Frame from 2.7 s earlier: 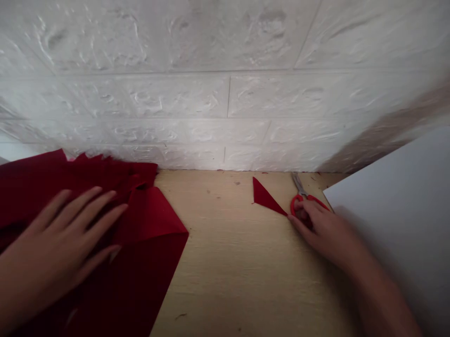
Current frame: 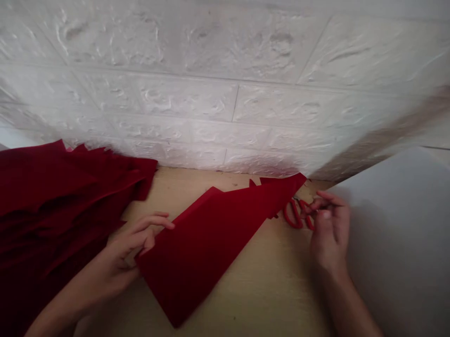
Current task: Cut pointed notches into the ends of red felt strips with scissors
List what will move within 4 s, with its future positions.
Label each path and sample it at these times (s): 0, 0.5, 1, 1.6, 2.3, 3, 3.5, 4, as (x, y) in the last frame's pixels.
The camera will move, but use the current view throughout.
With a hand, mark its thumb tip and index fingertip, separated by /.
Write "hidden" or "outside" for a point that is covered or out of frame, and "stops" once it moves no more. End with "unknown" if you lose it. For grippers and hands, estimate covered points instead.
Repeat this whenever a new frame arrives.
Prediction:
red felt strip: (214, 234) (215, 221) (263, 214) (229, 221) (224, 219) (210, 229) (229, 217) (225, 217)
left hand: (154, 251)/(139, 265) (197, 257)/(192, 221) (228, 254)/(229, 206) (188, 207)/(197, 190) (177, 204)/(185, 190) (172, 201)/(175, 190) (169, 189)/(170, 193) (184, 206)/(180, 190)
right hand: (323, 208)/(316, 194) (271, 202)/(291, 175) (313, 232)/(317, 228) (250, 237)/(244, 215) (254, 227)/(255, 223) (241, 238)/(241, 232) (265, 230)/(263, 223) (231, 254)/(227, 227)

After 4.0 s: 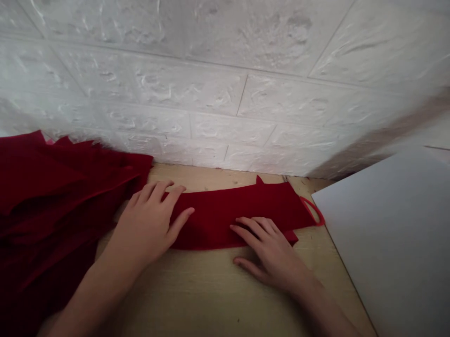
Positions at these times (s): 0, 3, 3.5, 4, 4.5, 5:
red felt strip: (229, 216) (200, 227) (200, 223) (196, 225) (200, 226) (222, 226)
left hand: (186, 206)/(180, 189) (115, 263)/(117, 265) (110, 268)/(114, 263) (91, 274)/(91, 277) (101, 258)/(110, 261) (117, 245)/(126, 245)

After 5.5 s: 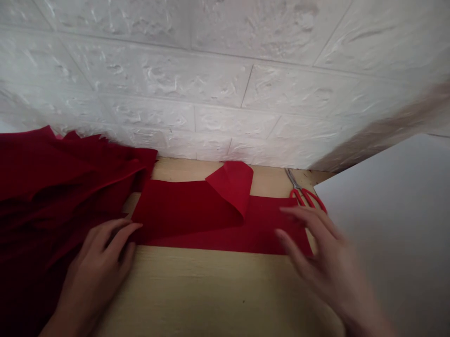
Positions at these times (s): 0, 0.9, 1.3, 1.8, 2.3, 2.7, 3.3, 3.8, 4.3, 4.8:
red felt strip: (219, 218) (220, 220) (215, 223) (210, 223) (200, 219) (193, 218) stops
left hand: (127, 238)/(136, 224) (118, 237)/(128, 229) (112, 236)/(123, 224) (124, 218)/(113, 204) (187, 229)/(184, 209) (258, 225)/(253, 205) (252, 223)/(259, 203) (260, 231)/(263, 207) (259, 235)/(264, 208) (261, 237)/(266, 209)
right hand: (279, 229)/(277, 209) (291, 223)/(305, 215) (294, 227)/(301, 224) (293, 233)/(298, 221) (281, 235)/(282, 227) (283, 233)/(280, 223) (282, 234)/(278, 219) (284, 234)/(281, 219) stops

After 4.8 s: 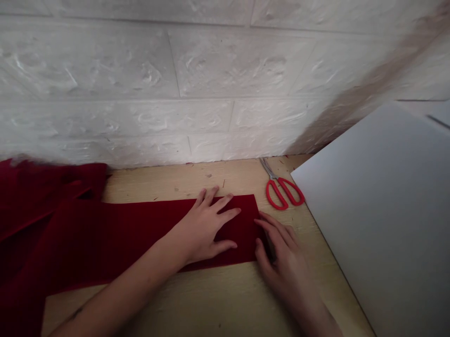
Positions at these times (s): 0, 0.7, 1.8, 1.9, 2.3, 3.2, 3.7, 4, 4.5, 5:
left hand: (235, 245)/(239, 210) (239, 248)/(241, 210) (223, 240)/(230, 208) (220, 244)/(226, 209) (192, 279)/(203, 250) (187, 286)/(195, 272) (185, 302)/(194, 272) (188, 291)/(194, 260) (119, 231)/(117, 202) (103, 229)/(103, 203)
right hand: (261, 237)/(255, 220) (255, 237)/(252, 218) (231, 219)/(233, 193) (231, 219)/(233, 192) (231, 219)/(234, 193) (226, 224)/(232, 195) (216, 230)/(223, 195) (217, 225)/(225, 195) (218, 225)/(227, 193) (224, 219)/(234, 190)

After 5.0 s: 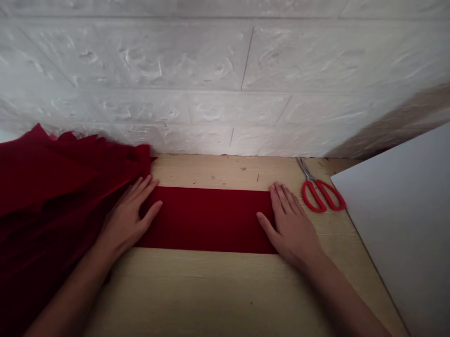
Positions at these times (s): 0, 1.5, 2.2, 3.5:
red felt strip: (207, 218) (207, 218) (206, 224) (218, 212)
left hand: (158, 202)/(156, 181) (161, 239)/(173, 232) (176, 235)/(173, 244) (139, 208)/(145, 207)
right hand: (261, 212)/(272, 186) (262, 212)/(272, 186) (251, 259)/(247, 226) (292, 223)/(289, 227)

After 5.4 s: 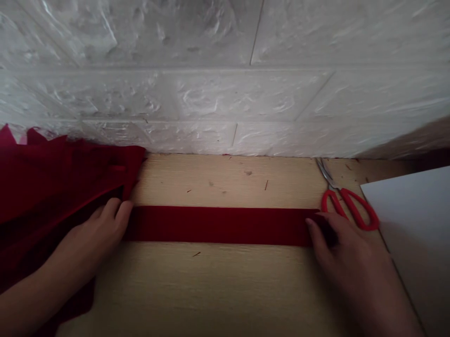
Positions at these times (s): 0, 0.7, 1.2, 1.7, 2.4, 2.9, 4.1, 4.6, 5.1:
red felt strip: (214, 226) (214, 226) (214, 226) (213, 226) (212, 229) (213, 227) (205, 231) stops
left hand: (106, 219)/(122, 220) (118, 227)/(128, 219) (118, 224)/(124, 220) (112, 222)/(121, 224) (108, 226)/(118, 228) (126, 235)/(120, 216) (125, 235)/(119, 217) (123, 233)/(120, 239) (260, 212)/(254, 205)
right hand: (312, 221)/(311, 218) (317, 218)/(322, 211) (321, 219)/(325, 209) (322, 219)/(320, 209) (328, 225)/(318, 217) (331, 232)/(319, 214) (273, 219)/(281, 189) (283, 219)/(288, 190) (284, 220)/(291, 190)

